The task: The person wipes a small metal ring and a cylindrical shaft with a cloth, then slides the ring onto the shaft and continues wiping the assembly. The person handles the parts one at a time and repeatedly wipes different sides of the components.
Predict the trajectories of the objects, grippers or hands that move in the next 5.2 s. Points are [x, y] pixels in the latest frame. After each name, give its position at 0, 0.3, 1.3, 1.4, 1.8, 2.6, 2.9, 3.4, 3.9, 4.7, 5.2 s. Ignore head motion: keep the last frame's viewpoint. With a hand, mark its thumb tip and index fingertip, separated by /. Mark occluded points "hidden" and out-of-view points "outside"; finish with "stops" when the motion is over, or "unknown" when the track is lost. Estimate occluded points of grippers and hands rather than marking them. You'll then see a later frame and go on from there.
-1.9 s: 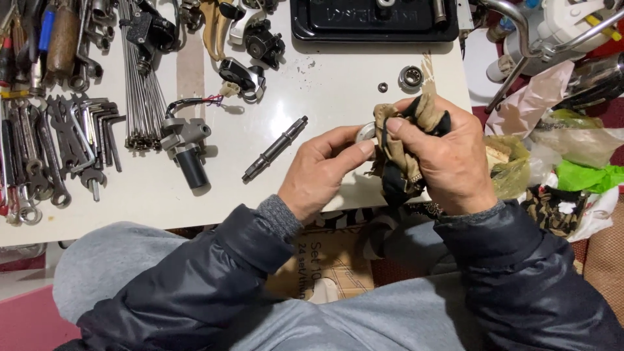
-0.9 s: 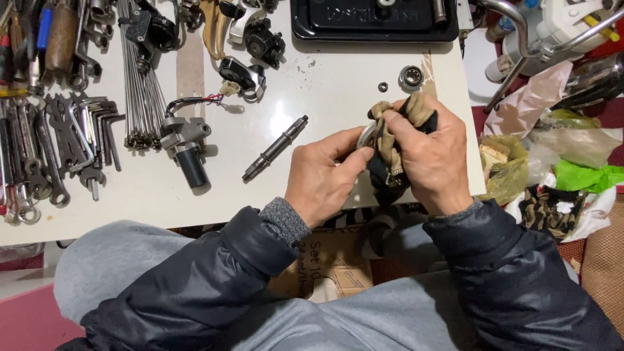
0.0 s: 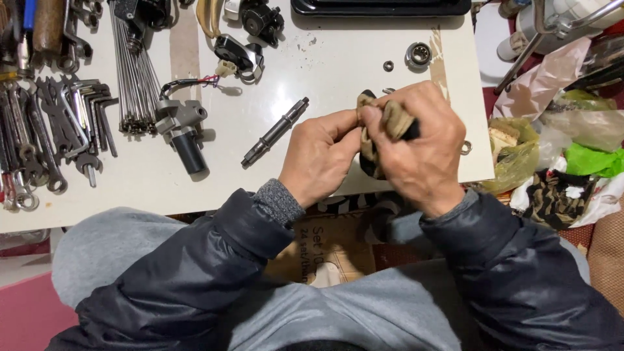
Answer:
tan and black cloth: [382, 132] [394, 130] [385, 134] [387, 132] [391, 127] [386, 127] [388, 126] [414, 121] [387, 125] [425, 111] [446, 133]
flat silver ring: [371, 113] [371, 112] [365, 112] [369, 112] [367, 111] [363, 108] [360, 109] [358, 107] [354, 104] [327, 90] [307, 91]
left hand: [364, 126]/[378, 114] [369, 124]/[376, 100] [368, 125]/[375, 96] [373, 129]/[378, 97] [368, 124]/[374, 105] [363, 118]/[366, 91] [358, 117]/[363, 91] [352, 112]/[357, 90] [352, 112]/[349, 100] [323, 95]/[322, 75] [308, 91]/[300, 72]
right hand: [369, 106]/[378, 113] [390, 84]/[396, 79] [386, 76]/[416, 114] [387, 81]/[397, 97] [387, 78]/[399, 100] [382, 95]/[390, 102] [384, 98]/[386, 101] [408, 81]/[415, 81] [378, 101]/[384, 110] [413, 82]/[427, 99] [367, 125]/[379, 86]

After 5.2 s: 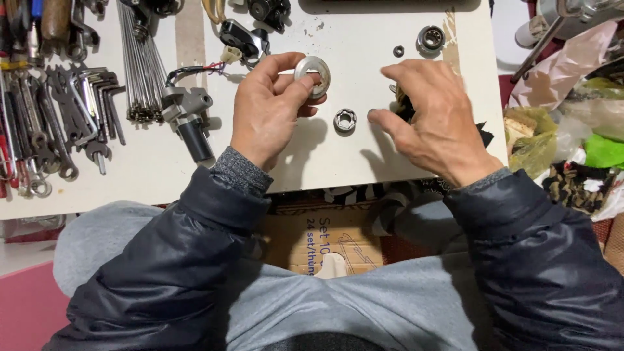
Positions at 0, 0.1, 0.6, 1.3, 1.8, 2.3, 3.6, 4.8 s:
flat silver ring: [312, 77] [313, 81] [318, 97] [383, 68] [358, 147] hidden [357, 140] [357, 140]
dark steel shaft: hidden hidden hidden [287, 112] [288, 108] [334, 108] [314, 96] [308, 82]
notched steel collar: [344, 121] [344, 121] [344, 121] [344, 121] [344, 121] [348, 124] [318, 93] [311, 76]
left hand: [313, 77]/[305, 58] [316, 81]/[308, 63] [326, 103]/[324, 87] [287, 124]/[269, 115] [284, 116]/[276, 109] [323, 122]/[322, 115] [331, 103]/[332, 101] [328, 82]/[332, 76]
right hand: [374, 112]/[387, 71] [356, 109]/[363, 61] [322, 121]/[319, 77] [374, 88]/[381, 44] [361, 155]/[369, 138] [340, 140]/[340, 110] [342, 121]/[335, 62] [374, 82]/[368, 82]

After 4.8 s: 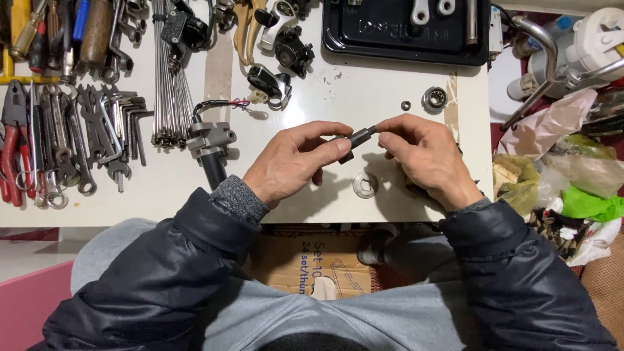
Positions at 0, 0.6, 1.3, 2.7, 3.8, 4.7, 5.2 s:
flat silver ring: [366, 185] [366, 185] [363, 185] [367, 157] [353, 148] [359, 155] [357, 160]
dark steel shaft: [336, 149] [340, 145] [344, 151] [357, 160] [347, 150] [356, 155] [350, 160]
notched steel collar: [344, 152] [349, 150] [353, 154] [360, 166] hidden hidden [347, 155]
left hand: [349, 143]/[351, 132] [353, 140]/[349, 135] [356, 146]/[350, 144] [363, 160]/[358, 147] [361, 150]/[360, 136] [364, 159]/[361, 145] [361, 163]/[362, 149]
right hand: [385, 137]/[379, 135] [386, 173]/[373, 169] [362, 197]/[371, 183] [375, 174]/[366, 143] [402, 141]/[391, 134] [383, 144]/[392, 135] [388, 157]/[385, 142]

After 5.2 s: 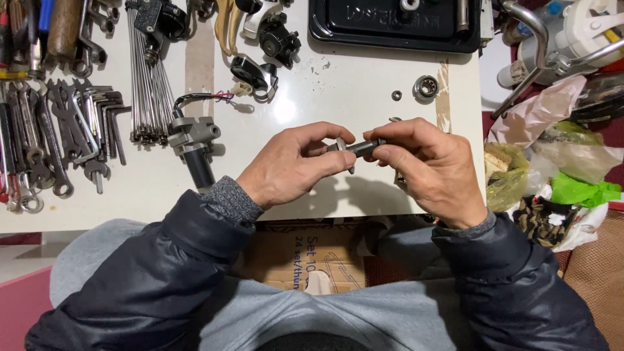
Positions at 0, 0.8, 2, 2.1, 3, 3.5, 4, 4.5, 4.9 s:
dark steel shaft: [337, 154] [331, 160] [327, 160] stops
left hand: [349, 157]/[350, 142] [355, 164]/[355, 142] [353, 162]/[351, 141] [353, 165]/[350, 142] [355, 162]/[352, 138] [359, 168]/[354, 142] stops
right hand: [376, 150]/[373, 134] [387, 118]/[381, 167] [381, 136]/[374, 158] [377, 132]/[370, 163] [386, 152]/[372, 144] [380, 144]/[372, 151] [376, 153]/[371, 153] [377, 134]/[368, 169] [379, 142]/[376, 164]

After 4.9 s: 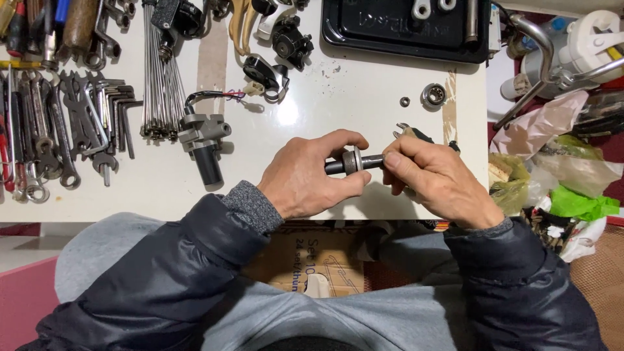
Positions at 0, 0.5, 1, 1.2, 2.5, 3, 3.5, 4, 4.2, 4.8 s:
flat silver ring: [357, 161] [358, 168] [379, 145] [361, 154] hidden hidden hidden hidden hidden hidden
dark steel shaft: [336, 167] [339, 171] [353, 128] [334, 128] [342, 152] [344, 153] [347, 155] [346, 150] [348, 149] [348, 143]
notched steel collar: [349, 163] [350, 170] [371, 140] [353, 150] hidden hidden hidden hidden hidden hidden
round bearing cup: [434, 96] [434, 96] [434, 96] [434, 96] [432, 100] [427, 102] [422, 100] [391, 114] [388, 114] [363, 132]
left hand: [370, 178]/[366, 146] [359, 185]/[367, 149] [365, 154]/[351, 152] [355, 133]/[359, 114] [352, 156]/[347, 155] [355, 158]/[348, 158] [356, 159]/[349, 160] [356, 153]/[352, 155] [358, 150]/[355, 154] [357, 147]/[358, 151]
right hand: [390, 150]/[385, 171] [371, 165]/[365, 179] [386, 148]/[378, 155] [371, 151]/[358, 158] [439, 100]/[445, 90] [430, 104]/[440, 102] [426, 102]/[437, 98] [396, 120]/[410, 107] [395, 127]/[408, 111] [380, 137]/[395, 114]

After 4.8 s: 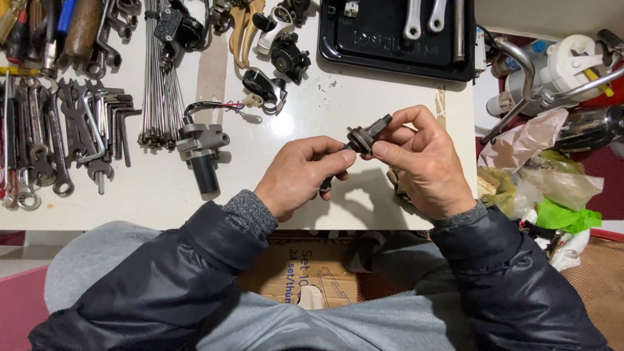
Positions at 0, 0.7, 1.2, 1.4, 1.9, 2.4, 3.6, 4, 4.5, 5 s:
dark steel shaft: [345, 151] [343, 152] [336, 149] [334, 148] [336, 152] [334, 155] [339, 158] [332, 160] stops
round bearing cup: [360, 140] [364, 135] [355, 144] [351, 144] [348, 147] [347, 150] [351, 156] stops
small dark nut: [399, 115] [399, 115] [399, 115] [399, 115] [401, 117] [386, 115] [383, 141] hidden hidden hidden
left hand: [353, 154]/[354, 159] [375, 178]/[347, 133] [362, 139]/[349, 136] [355, 138]/[343, 137] [345, 134]/[347, 143] [346, 137]/[345, 144] [358, 153]/[347, 150] [362, 158]/[347, 144] stops
right hand: [376, 146]/[390, 124] [370, 147]/[384, 104] [399, 117]/[401, 101] [402, 130]/[407, 117] [396, 122]/[400, 116] [391, 112]/[389, 102] [390, 118]/[374, 135] [389, 130]/[376, 146] [385, 132]/[377, 153] [387, 135]/[377, 152]

